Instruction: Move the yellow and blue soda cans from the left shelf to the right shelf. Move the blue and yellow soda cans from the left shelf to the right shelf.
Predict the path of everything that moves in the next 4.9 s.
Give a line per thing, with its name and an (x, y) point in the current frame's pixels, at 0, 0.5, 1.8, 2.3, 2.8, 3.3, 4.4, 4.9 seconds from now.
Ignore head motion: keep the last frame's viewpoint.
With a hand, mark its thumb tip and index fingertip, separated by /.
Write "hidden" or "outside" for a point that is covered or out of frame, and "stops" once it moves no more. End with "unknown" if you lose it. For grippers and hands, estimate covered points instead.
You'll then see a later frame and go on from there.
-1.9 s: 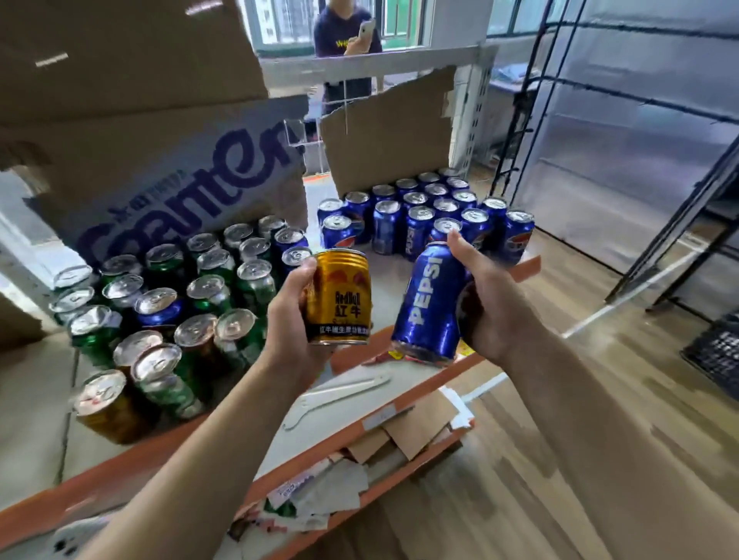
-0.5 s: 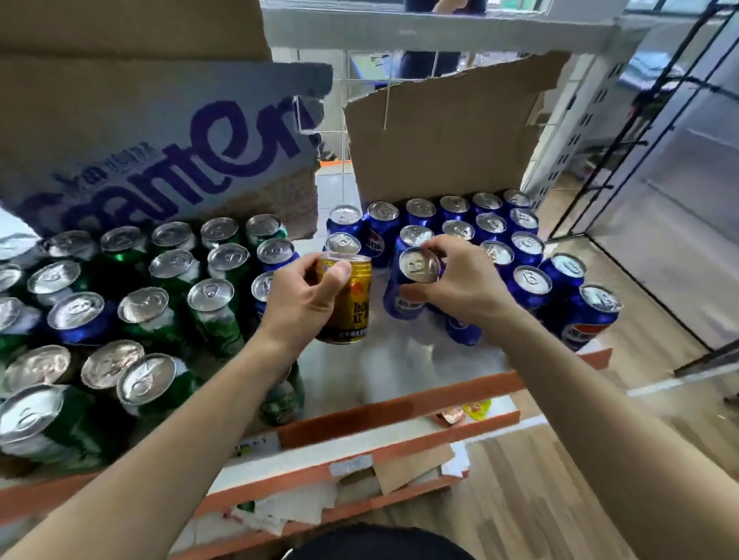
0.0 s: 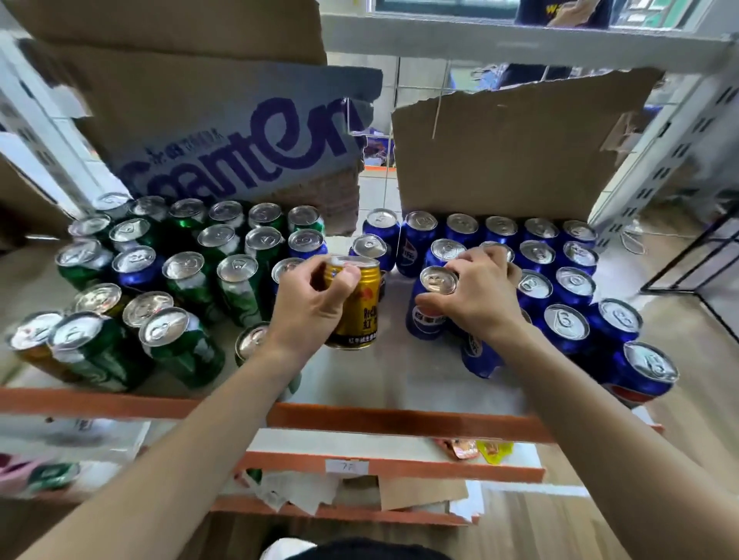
yellow Red Bull can: (352, 303) (300, 309) outside outside outside outside (7, 224) (7, 224)
left hand: (356, 267)/(359, 273) (302, 278)/(292, 266) outside outside outside outside outside/(21, 222) (93, 268)/(125, 236)
right hand: (416, 295)/(445, 271) (351, 287)/(346, 240) outside outside outside outside (16, 233)/(46, 199) (115, 256)/(143, 220)

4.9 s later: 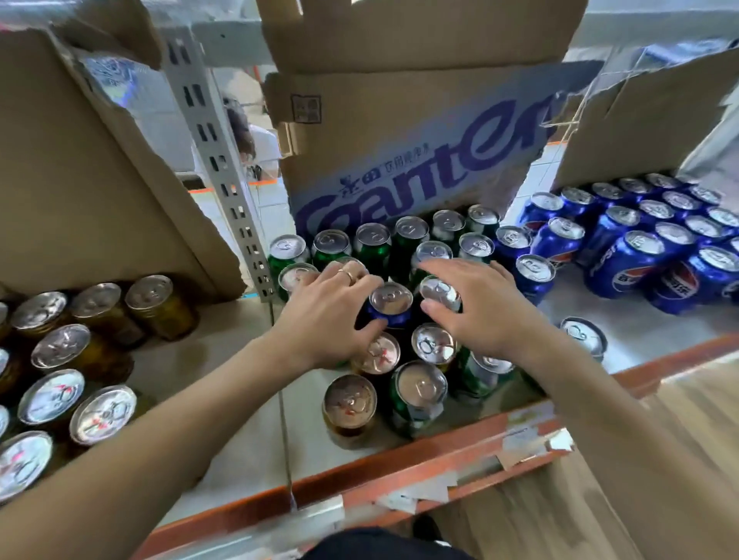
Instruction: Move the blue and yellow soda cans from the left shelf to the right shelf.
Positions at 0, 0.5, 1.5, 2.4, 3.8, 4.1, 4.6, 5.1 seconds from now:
blue Pepsi can: (390, 307) (399, 306) (376, 286) (389, 335) outside (726, 300) (685, 304) (687, 288)
yellow Red Bull can: (434, 349) (434, 349) (434, 354) (539, 299) outside outside outside outside
left hand: (387, 317)/(380, 276) (417, 317)/(398, 287) (369, 210)/(323, 212) (332, 256)/(348, 277) outside/(722, 255) (724, 284)/(680, 270) (670, 328)/(625, 291) (670, 313)/(629, 285)
right hand: (422, 297)/(418, 253) (513, 268)/(509, 231) (443, 347)/(437, 341) (581, 264)/(541, 225) outside outside outside outside

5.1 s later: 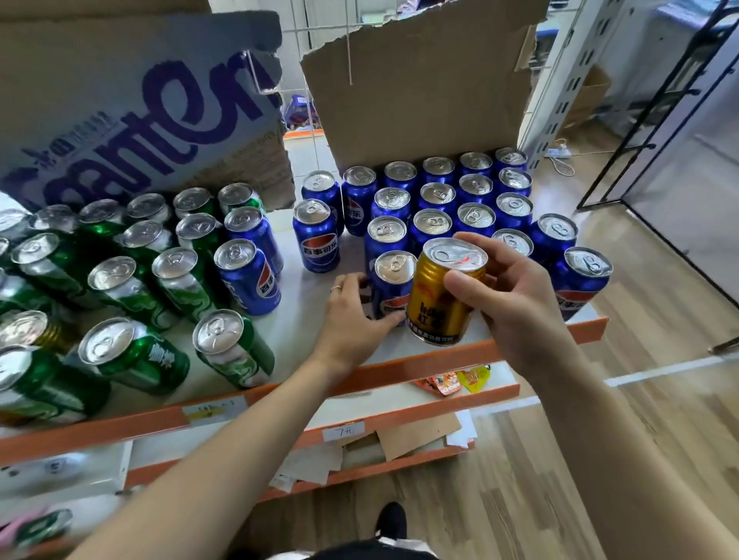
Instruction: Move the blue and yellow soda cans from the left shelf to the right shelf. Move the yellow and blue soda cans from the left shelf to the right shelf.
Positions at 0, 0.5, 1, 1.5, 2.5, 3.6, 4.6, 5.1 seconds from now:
blue Pepsi can: (393, 284) (379, 295) stops
yellow Red Bull can: (445, 291) (216, 272) outside outside outside outside stops
left hand: (401, 311)/(372, 278) (142, 288)/(139, 258) outside outside outside outside outside outside/(23, 326)
right hand: (442, 288)/(452, 239) (170, 273)/(224, 204) outside outside outside outside outside/(15, 302) (29, 338)/(44, 289)

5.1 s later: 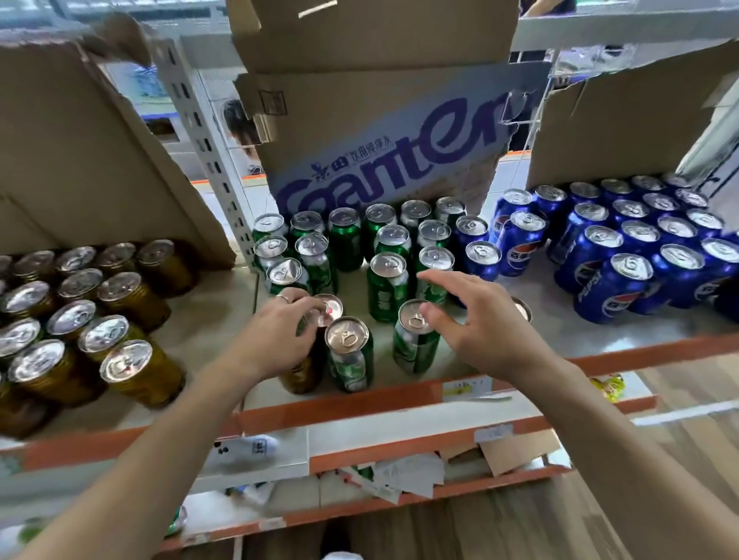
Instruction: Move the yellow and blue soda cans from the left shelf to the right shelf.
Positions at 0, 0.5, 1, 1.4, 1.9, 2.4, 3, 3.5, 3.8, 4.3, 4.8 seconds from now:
yellow Red Bull can: (324, 315) (325, 312) (340, 235) (403, 215) (562, 262) (657, 275) (694, 273) (696, 268) (643, 253) (390, 265) (123, 313)
blue Pepsi can: (480, 262) (471, 273) (471, 274) (532, 233) (723, 316) outside outside outside outside hidden hidden
left hand: (316, 321)/(325, 306) (331, 315)/(334, 293) (328, 207)/(315, 182) (401, 188)/(385, 163) (595, 246)/(563, 205) (693, 264)/(659, 226) (726, 263)/(695, 228) (731, 255)/(690, 221) (676, 239)/(634, 212) (410, 245)/(370, 223) (133, 290)/(87, 275)
right hand: (421, 304)/(417, 268) (467, 276)/(486, 244) (464, 285)/(485, 265) (537, 238)/(568, 196) (701, 322)/outside (736, 304)/outside (700, 290)/outside (734, 264)/outside (690, 217)/(683, 194) (453, 221)/(439, 185) (211, 261)/(204, 222)

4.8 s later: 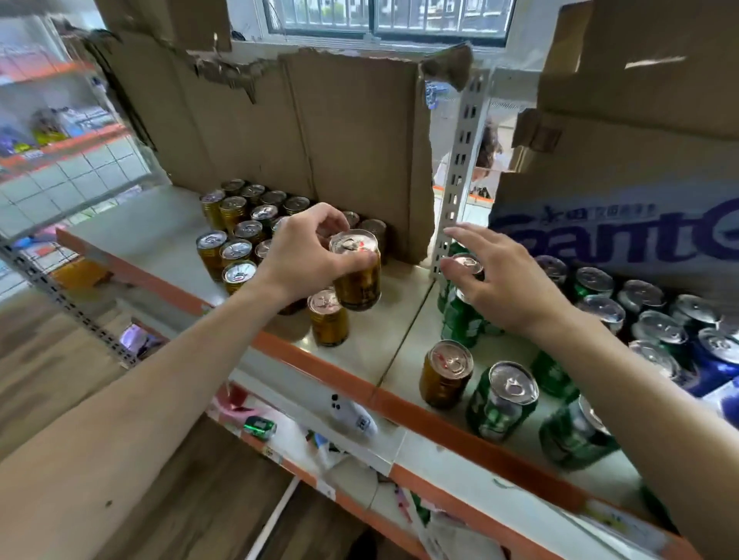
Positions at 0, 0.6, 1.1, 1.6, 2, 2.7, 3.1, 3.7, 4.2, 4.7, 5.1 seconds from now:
yellow Red Bull can: (356, 269) (359, 261) (369, 271) (370, 267) stops
yellow Red Bull can: (445, 373) (445, 373) (445, 373) (445, 373) (445, 373) (447, 347) (493, 284) (686, 319) outside outside outside
blue Pepsi can: (710, 359) (710, 359) (710, 359) (710, 359) (710, 359) (701, 364) (704, 366) outside outside outside outside
left hand: (373, 256)/(350, 231) (373, 258)/(359, 237) (370, 277)/(379, 242) (387, 271)/(388, 252) (467, 293)/(464, 276) (467, 371)/(459, 315) (528, 271)/(499, 252) (725, 281)/(717, 291) outside outside outside
right hand: (439, 260)/(444, 225) (394, 250)/(405, 215) (400, 257)/(412, 224) (430, 271)/(442, 239) (542, 301)/(556, 265) (690, 371)/(734, 338) (680, 369)/(726, 361) outside outside outside outside

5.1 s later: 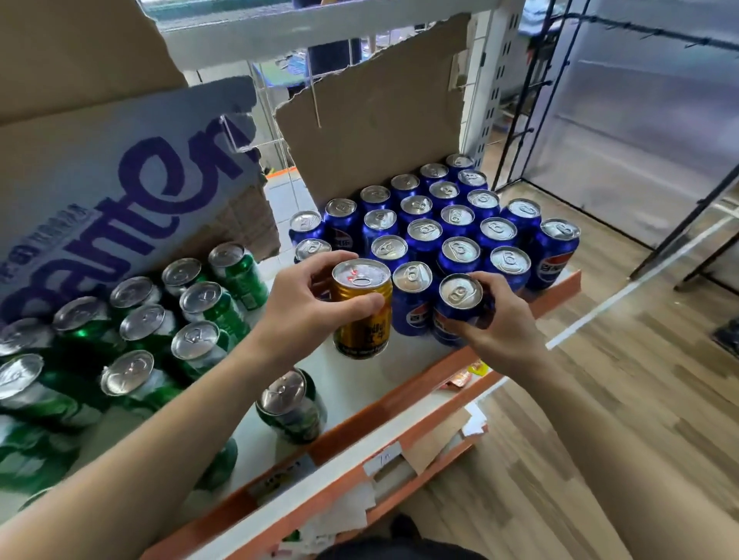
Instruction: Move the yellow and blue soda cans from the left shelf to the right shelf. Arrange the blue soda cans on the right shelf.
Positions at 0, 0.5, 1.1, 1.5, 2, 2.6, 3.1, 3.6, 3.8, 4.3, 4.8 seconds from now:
yellow Red Bull can: (361, 307) (366, 301) (45, 392) outside outside outside hidden hidden hidden hidden hidden
left hand: (381, 305)/(360, 258) (388, 297)/(361, 251) (48, 386)/outside outside outside outside outside (92, 438)/(117, 369) (266, 415)/(266, 349) (470, 360)/(428, 304) (491, 243)/(463, 220)
right hand: (443, 327)/(464, 279) (453, 298)/(472, 250) (136, 342)/(130, 294) outside outside outside outside (140, 423)/(149, 345) (327, 385)/(333, 309) (514, 326)/(502, 270) (532, 210)/(520, 181)

